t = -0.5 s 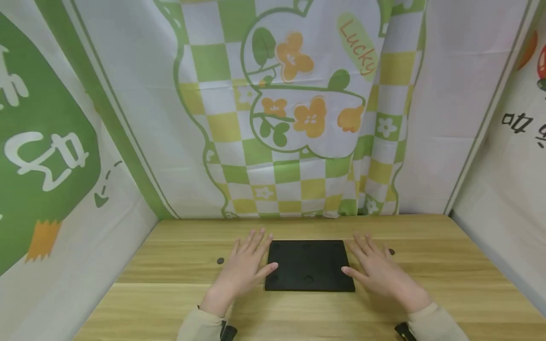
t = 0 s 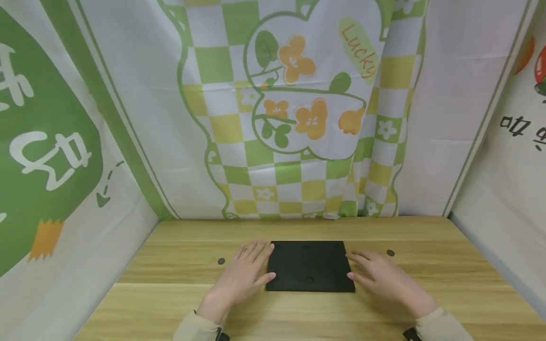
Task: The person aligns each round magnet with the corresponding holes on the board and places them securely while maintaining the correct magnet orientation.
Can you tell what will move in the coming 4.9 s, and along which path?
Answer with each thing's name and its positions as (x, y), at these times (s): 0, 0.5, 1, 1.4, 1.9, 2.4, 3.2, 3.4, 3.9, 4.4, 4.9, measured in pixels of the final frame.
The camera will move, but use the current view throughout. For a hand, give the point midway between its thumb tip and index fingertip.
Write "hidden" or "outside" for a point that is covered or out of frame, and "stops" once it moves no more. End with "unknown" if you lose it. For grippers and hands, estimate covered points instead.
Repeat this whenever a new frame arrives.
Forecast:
left hand: (267, 257) (269, 265) (269, 271) (270, 275) (271, 279) (273, 282) (275, 283) unknown
right hand: (337, 262) (345, 271) (351, 273) (357, 276) (364, 278) (371, 279) (376, 283) stops

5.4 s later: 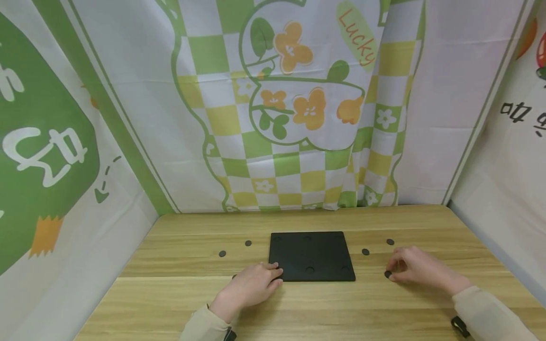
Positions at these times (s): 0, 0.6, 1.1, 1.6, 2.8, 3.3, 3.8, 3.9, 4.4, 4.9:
round black magnet: (387, 274) (387, 274) (388, 274) (387, 275) (377, 270) (370, 268) (363, 267) (363, 267) (356, 267) (352, 266)
right hand: (377, 272) (378, 272) (379, 272) (379, 272) (368, 269) (361, 266) (356, 265) (355, 265) (349, 264) (343, 264)

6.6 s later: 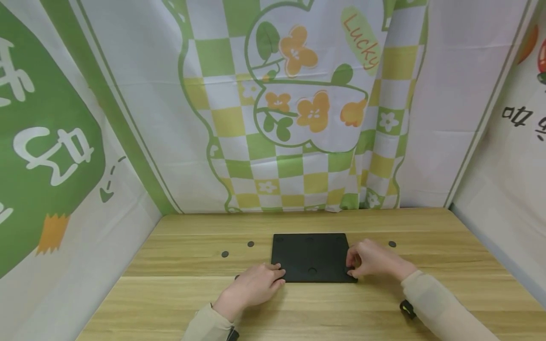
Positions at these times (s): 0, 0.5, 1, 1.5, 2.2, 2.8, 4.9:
right hand: (340, 268) (340, 268) (339, 268) (339, 268) (343, 266) (350, 264) (358, 253)

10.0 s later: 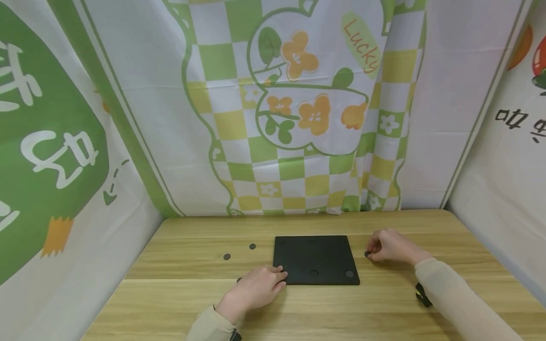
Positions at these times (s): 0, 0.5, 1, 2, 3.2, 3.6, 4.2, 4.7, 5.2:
round black magnet: (368, 253) (364, 250) (361, 247) (352, 243) (346, 241) (344, 241) stops
right hand: (359, 252) (356, 249) (354, 246) (345, 242) (338, 241) stops

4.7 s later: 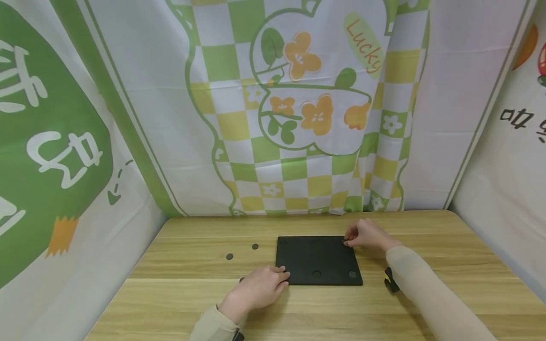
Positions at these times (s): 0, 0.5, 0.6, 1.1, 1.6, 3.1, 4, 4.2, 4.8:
right hand: (337, 240) (336, 240) (336, 240) (336, 240) (336, 240) (339, 237) (350, 238) (353, 239) (362, 239)

